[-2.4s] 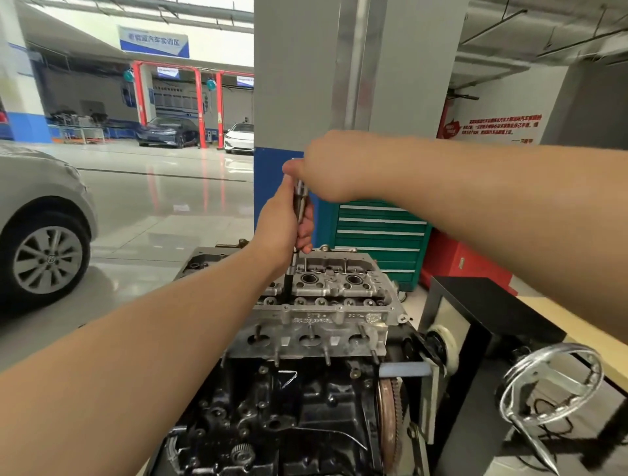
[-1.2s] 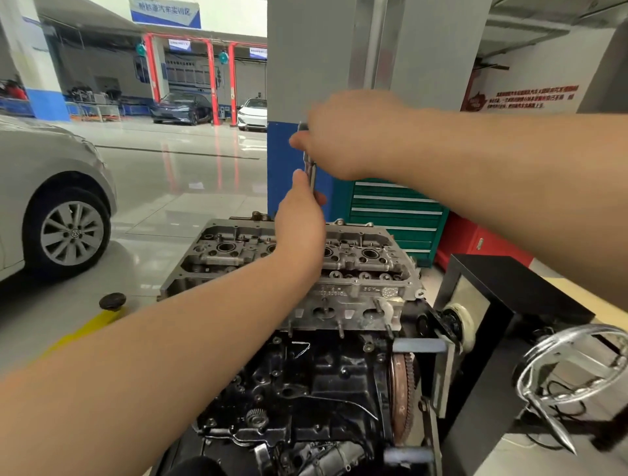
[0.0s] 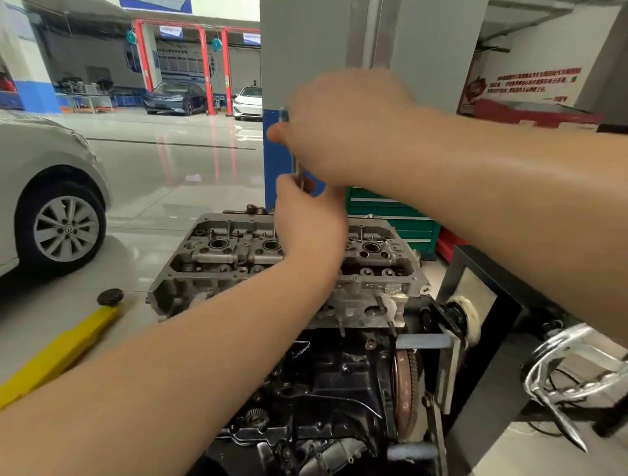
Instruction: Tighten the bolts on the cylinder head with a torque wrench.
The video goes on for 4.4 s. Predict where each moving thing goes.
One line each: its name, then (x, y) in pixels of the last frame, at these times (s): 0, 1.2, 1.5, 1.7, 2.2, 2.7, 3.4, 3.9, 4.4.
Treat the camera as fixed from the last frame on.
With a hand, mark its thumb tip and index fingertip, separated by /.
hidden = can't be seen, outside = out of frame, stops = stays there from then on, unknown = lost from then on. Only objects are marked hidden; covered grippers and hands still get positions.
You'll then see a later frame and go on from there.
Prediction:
ratchet wrench with red and black handle: (285, 116) (285, 112) (296, 108) (311, 110) (305, 110) (373, 108) (447, 190) (493, 251) (512, 262)
chrome extension bar with bit socket: (299, 182) (296, 207) (296, 185) (303, 181) (304, 178) (302, 181) (304, 185) (308, 183) (309, 187)
left hand: (334, 178)/(322, 188) (325, 175)/(293, 183) (309, 172)/(305, 198) (315, 161)/(314, 196) (327, 169)/(309, 199) (328, 171)/(307, 203) (331, 176)/(313, 198) (332, 177)/(312, 199) (328, 181)/(324, 206)
right hand: (282, 122)/(318, 132) (271, 108)/(320, 112) (260, 112)/(292, 131) (277, 113)/(288, 126) (280, 112)/(329, 132) (293, 110)/(311, 136) (452, 201)/(426, 181) (485, 259)/(473, 238) (359, 219)/(353, 203)

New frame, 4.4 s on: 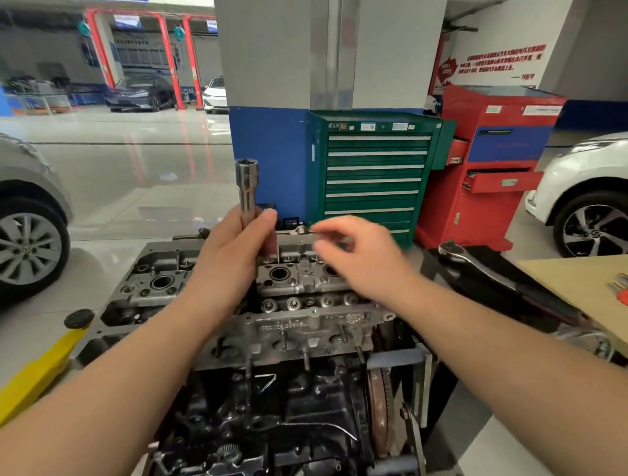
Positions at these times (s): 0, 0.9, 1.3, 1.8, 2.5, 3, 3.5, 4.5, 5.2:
chrome extension bar with bit socket: (249, 221) (206, 217) (194, 200) (168, 217) (160, 216) (163, 218) (169, 218) (165, 219) (163, 221)
left hand: (270, 213)/(270, 240) (146, 217)/(178, 241) (145, 217)/(175, 241) (113, 212)/(135, 218) (172, 191)/(162, 171) (178, 198)/(160, 156) (172, 198)/(156, 162) (164, 206)/(165, 176) (175, 208)/(166, 182)
right hand: (313, 245)/(308, 226) (185, 258)/(178, 226) (173, 248)/(174, 211) (153, 264)/(148, 239) (149, 279)/(159, 250) (152, 267)/(158, 242) (168, 262)/(158, 238) (160, 269)/(161, 246) (151, 265)/(160, 243)

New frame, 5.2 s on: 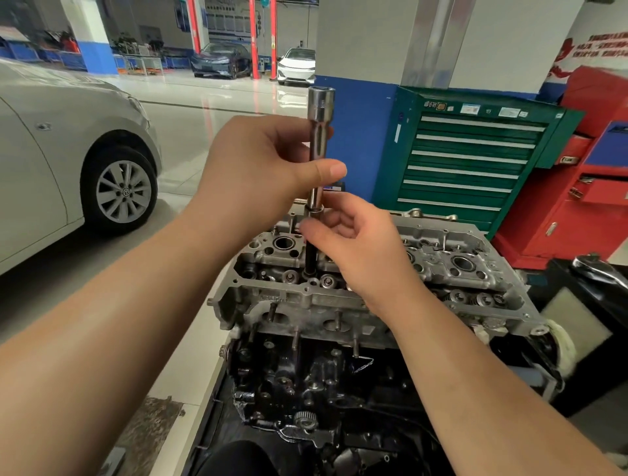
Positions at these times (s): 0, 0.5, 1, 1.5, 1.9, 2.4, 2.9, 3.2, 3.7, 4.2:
chrome extension bar with bit socket: (316, 181) (319, 181) (323, 181) (324, 180) (315, 181) (327, 176) (322, 194) (319, 205) (321, 180) (320, 180)
left hand: (335, 168)/(328, 138) (325, 169)/(325, 139) (338, 166)/(338, 117) (332, 149)/(332, 113) (332, 155)/(330, 111) (342, 94)/(342, 145) (345, 108)/(348, 135) (339, 81)/(348, 121) (343, 69)/(349, 110) (339, 64)/(348, 113)
right hand: (298, 224)/(303, 203) (303, 221)/(298, 206) (305, 230)/(297, 212) (308, 230)/(300, 210) (307, 229)/(297, 205) (300, 233)/(298, 223) (304, 225)/(297, 223) (298, 226)/(312, 219) (294, 227)/(304, 211) (293, 231)/(306, 214)

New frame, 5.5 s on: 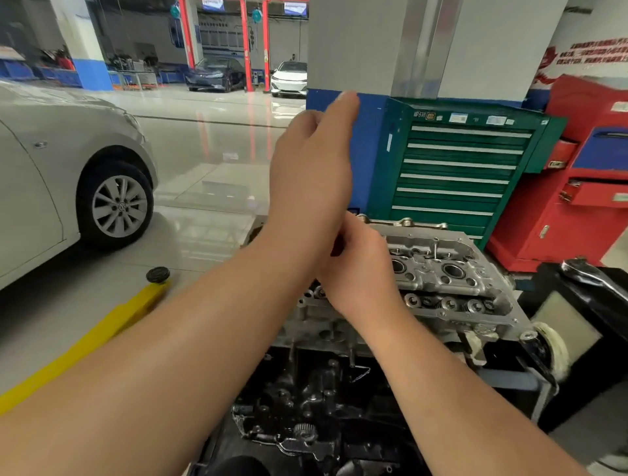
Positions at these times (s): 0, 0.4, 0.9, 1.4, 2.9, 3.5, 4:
chrome extension bar with bit socket: hidden (310, 221) (309, 199) (308, 205) hidden (318, 214) hidden
left hand: (346, 112)/(345, 146) (344, 104)/(340, 130) (323, 99)/(333, 144) (339, 102)/(327, 143) (354, 115)/(338, 162) (343, 111)/(332, 161) (344, 115)/(338, 154)
right hand: (307, 246)/(318, 247) (288, 248)/(297, 231) (295, 246)/(289, 227) (296, 242)/(289, 229) (294, 242)/(300, 238) (290, 245)/(292, 238) (294, 244)/(308, 240)

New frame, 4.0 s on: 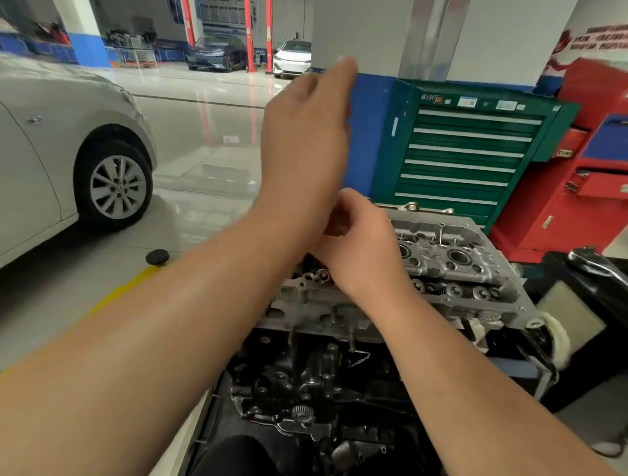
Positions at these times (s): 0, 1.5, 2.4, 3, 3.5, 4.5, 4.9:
chrome extension bar with bit socket: hidden (317, 184) (313, 182) (317, 196) (322, 179) (334, 144) (492, 147)
left hand: (353, 83)/(345, 126) (334, 71)/(343, 111) (328, 80)/(337, 125) (344, 105)/(331, 135) (338, 113)/(337, 145) (293, 187)/(311, 188) (364, 194)/(383, 180)
right hand: (296, 224)/(311, 221) (282, 235)/(313, 225) (299, 230)/(292, 210) (298, 227)/(296, 214) (322, 228)/(307, 234) (312, 186)/(309, 170) (468, 174)/(465, 153)

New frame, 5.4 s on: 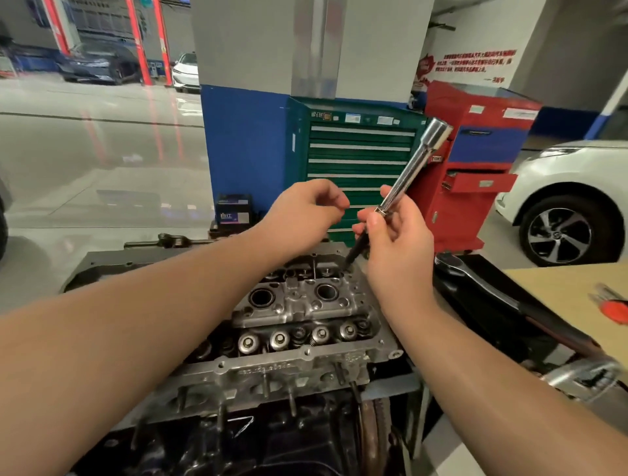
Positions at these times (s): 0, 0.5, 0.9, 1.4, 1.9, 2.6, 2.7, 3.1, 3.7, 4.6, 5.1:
chrome extension bar with bit socket: (397, 191) (366, 188) (362, 195) (365, 193) (370, 197) (363, 193) (367, 193) (360, 198) (360, 196) (362, 200) (364, 202)
left hand: (335, 214)/(348, 208) (340, 238)/(348, 226) (342, 248)/(350, 220) (352, 252)/(348, 246) (357, 242)/(358, 233) (355, 242)/(350, 226) (357, 242)/(358, 227) (365, 242)/(364, 225) (369, 252)/(361, 217) (370, 245)/(363, 225) (372, 246)/(359, 226)
right hand: (375, 214)/(380, 190) (351, 220)/(352, 189) (335, 224)/(347, 210) (360, 220)/(355, 196) (365, 220)/(354, 203) (349, 216)/(360, 200) (350, 212)/(358, 200) (368, 147)/(355, 93) (344, 132)/(387, 143) (344, 132)/(416, 135) (352, 132)/(417, 138)

